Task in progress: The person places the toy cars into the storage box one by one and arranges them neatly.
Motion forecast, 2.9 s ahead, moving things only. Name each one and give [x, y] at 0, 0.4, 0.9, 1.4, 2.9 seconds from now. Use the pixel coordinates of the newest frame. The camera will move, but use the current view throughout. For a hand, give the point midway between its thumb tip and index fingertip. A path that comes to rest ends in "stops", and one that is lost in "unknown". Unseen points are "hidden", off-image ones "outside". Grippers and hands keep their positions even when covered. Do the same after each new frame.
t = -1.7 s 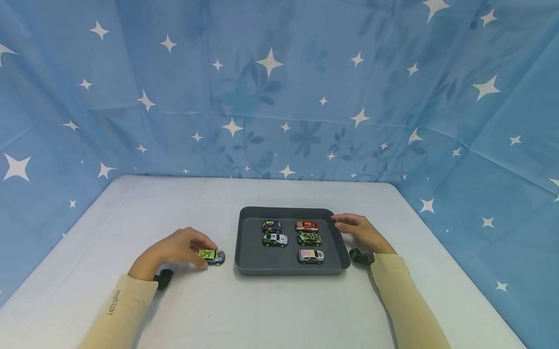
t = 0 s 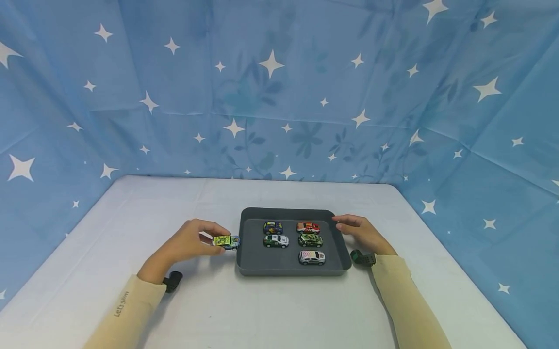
lime green and blue toy car: [226, 241] [233, 242] [246, 242] [257, 246] [277, 255]
left hand: [231, 245] [238, 246] [250, 245] [261, 248] [282, 256]

